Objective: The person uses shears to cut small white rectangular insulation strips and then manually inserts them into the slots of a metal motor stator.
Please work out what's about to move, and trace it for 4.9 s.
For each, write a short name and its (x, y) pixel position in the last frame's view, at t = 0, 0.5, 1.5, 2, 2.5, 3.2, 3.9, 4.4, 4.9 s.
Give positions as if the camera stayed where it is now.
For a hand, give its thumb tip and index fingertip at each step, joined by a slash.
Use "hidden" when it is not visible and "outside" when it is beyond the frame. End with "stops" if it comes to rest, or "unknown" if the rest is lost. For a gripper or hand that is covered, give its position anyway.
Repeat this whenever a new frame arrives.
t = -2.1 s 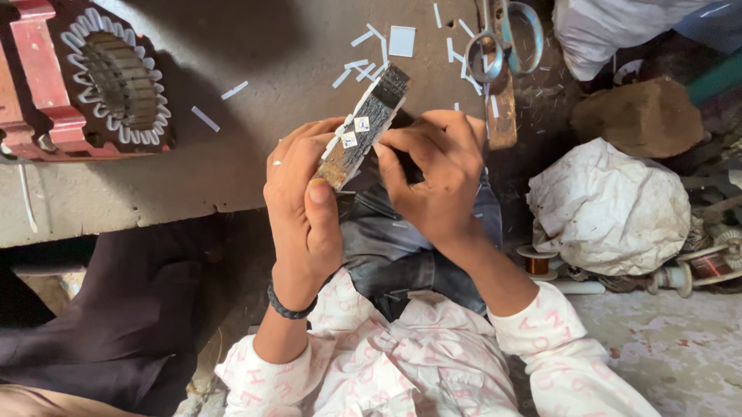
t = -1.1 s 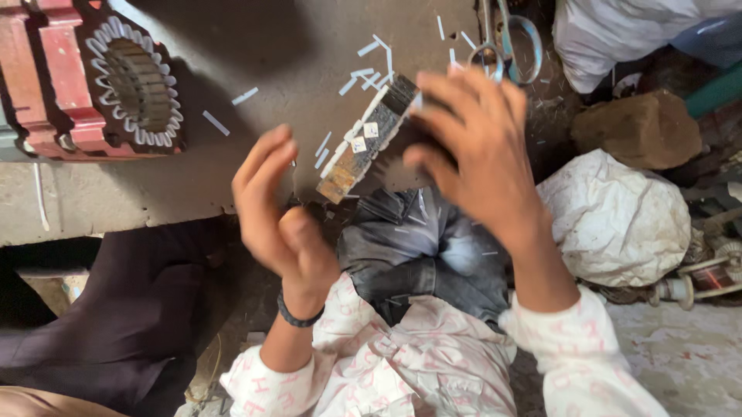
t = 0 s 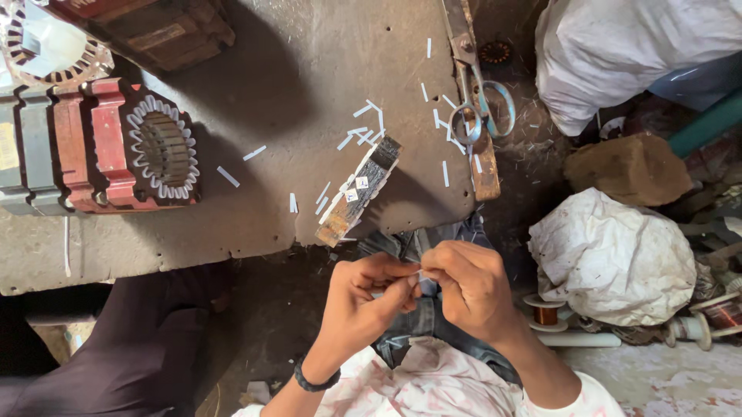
thin metal stator with two white stickers: (358, 190) (358, 190) (364, 185) (364, 171) (361, 180) (356, 192) stops
large metal shears: (471, 79) (471, 79) (471, 79) (471, 79) (471, 79) (471, 79) (479, 92) (519, 228) (493, 289)
white insulation paper piece: (420, 273) (427, 240) (363, 205) hidden hidden hidden hidden hidden hidden
white insulation paper piece: hidden hidden hidden hidden hidden (405, 237) (413, 240) (430, 200) (443, 194)
left hand: (409, 279)/(419, 273) (383, 257)/(384, 242) (349, 190)/(367, 169) (342, 217)/(359, 189) (346, 203)/(362, 171) (388, 328)/(392, 310) (411, 243)/(416, 226) (434, 203)/(436, 188) (430, 190)/(435, 175)
right hand: (434, 267)/(426, 260) (437, 237)/(440, 232) (372, 209)/(377, 201) (384, 86)/(387, 72) (295, 37)/(283, 11) (420, 240)/(414, 237) (468, 113)/(498, 106) (485, 292)/(478, 273) (494, 363)/(478, 349)

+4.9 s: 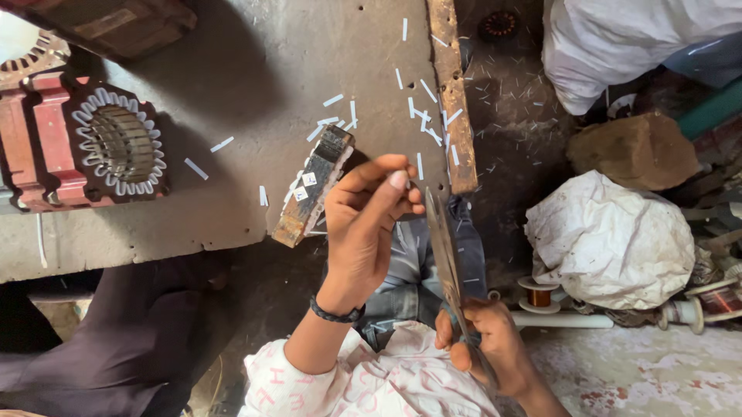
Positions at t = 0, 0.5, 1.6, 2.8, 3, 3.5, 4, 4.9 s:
large metal shears: (452, 290) (443, 288) (467, 279) (446, 284) (448, 280) (385, 70) (398, 75) (398, 75)
white insulation paper piece: (410, 183) (409, 181) (416, 182) (413, 193) (413, 192) (444, 298) (443, 296) (431, 320)
left hand: (396, 178)/(403, 162) (410, 188)/(414, 165) (404, 180)/(411, 165) (420, 201)/(423, 178) (399, 194)/(404, 176) (426, 303)/(431, 296) (410, 315)/(421, 300) (410, 326)/(418, 322)
right hand: (458, 359)/(450, 340) (437, 352)/(440, 330) (459, 342)/(458, 321) (440, 323)/(444, 327) (443, 323)/(448, 321) (407, 128)/(416, 104) (444, 298)/(455, 273) (447, 304)/(446, 297)

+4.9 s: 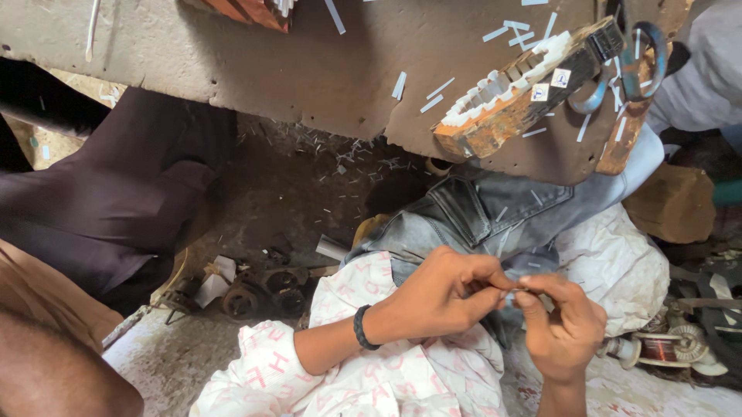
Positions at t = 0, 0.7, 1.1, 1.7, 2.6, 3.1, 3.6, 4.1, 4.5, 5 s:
thin metal stator with two white stickers: (527, 93) (527, 93) (555, 53) (588, 43) (599, 43) (590, 61) (486, 49) outside outside outside
white insulation paper piece: (510, 298) (519, 224) (558, 143) (557, 97) (553, 100) hidden hidden hidden hidden hidden
left hand: (499, 296)/(508, 295) (507, 193)/(482, 122) (555, 22)/(522, 60) (612, 45)/(550, 61) (628, 48)/(556, 68) (615, 90)/(554, 83) outside/(478, 17) outside outside outside
right hand: (520, 288)/(528, 281) (524, 227)/(542, 227) (562, 149)/(580, 139) (573, 107)/(581, 97) (563, 99)/(596, 98) (606, 81)/(658, 87) (625, 85)/(654, 90) (631, 82)/(655, 86) (644, 80)/(667, 81) (692, 71)/(705, 74)

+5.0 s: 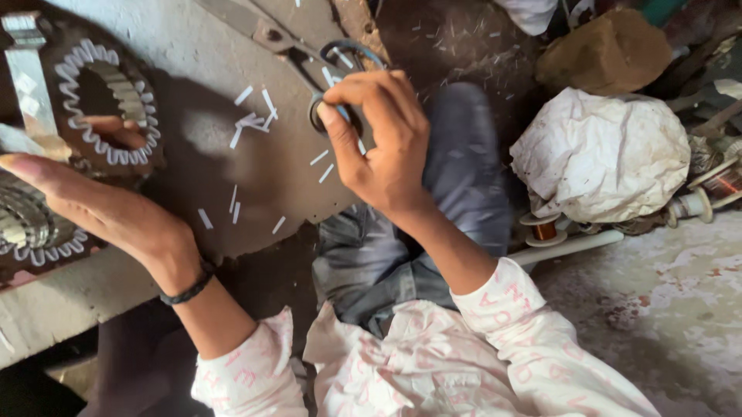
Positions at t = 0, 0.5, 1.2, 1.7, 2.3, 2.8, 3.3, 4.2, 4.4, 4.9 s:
thin metal stator with two white stickers: (87, 104) (118, 97) (113, 128) (111, 165) (84, 180) (54, 140) (52, 129) (64, 411) outside outside
left hand: (48, 208)/(111, 147) (50, 182)/(131, 144) (64, 185)/(110, 166) (35, 198)/(117, 165) (35, 185)/(103, 187) (43, 172)/(87, 142) (47, 150)/(89, 129) outside/(95, 404) outside (12, 353)/outside
right hand: (328, 105)/(336, 102) (342, 96)/(347, 94) (348, 98)/(350, 97) (386, 123)/(381, 133) (369, 122)/(370, 140) (350, 122)/(350, 136) (331, 116)/(335, 137) (319, 132)/(325, 147) stops

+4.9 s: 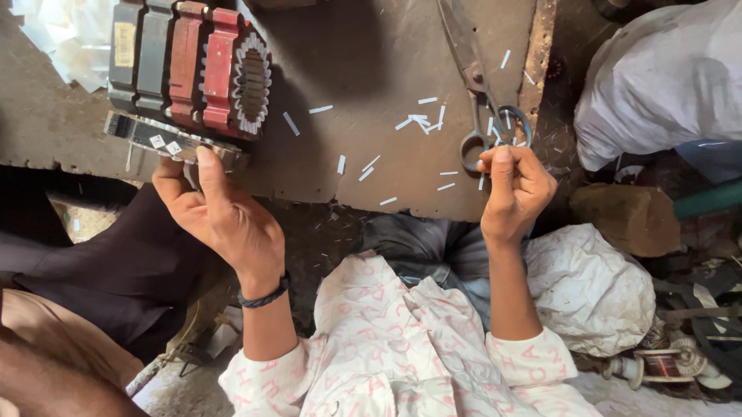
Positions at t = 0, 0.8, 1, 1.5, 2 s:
thin metal stator with two white stickers: (176, 141) (193, 135) stops
left hand: (199, 156)/(180, 147) (160, 176)/(163, 161) (288, 195)/(262, 184) (415, 171)/(394, 106) (399, 165)/(380, 113)

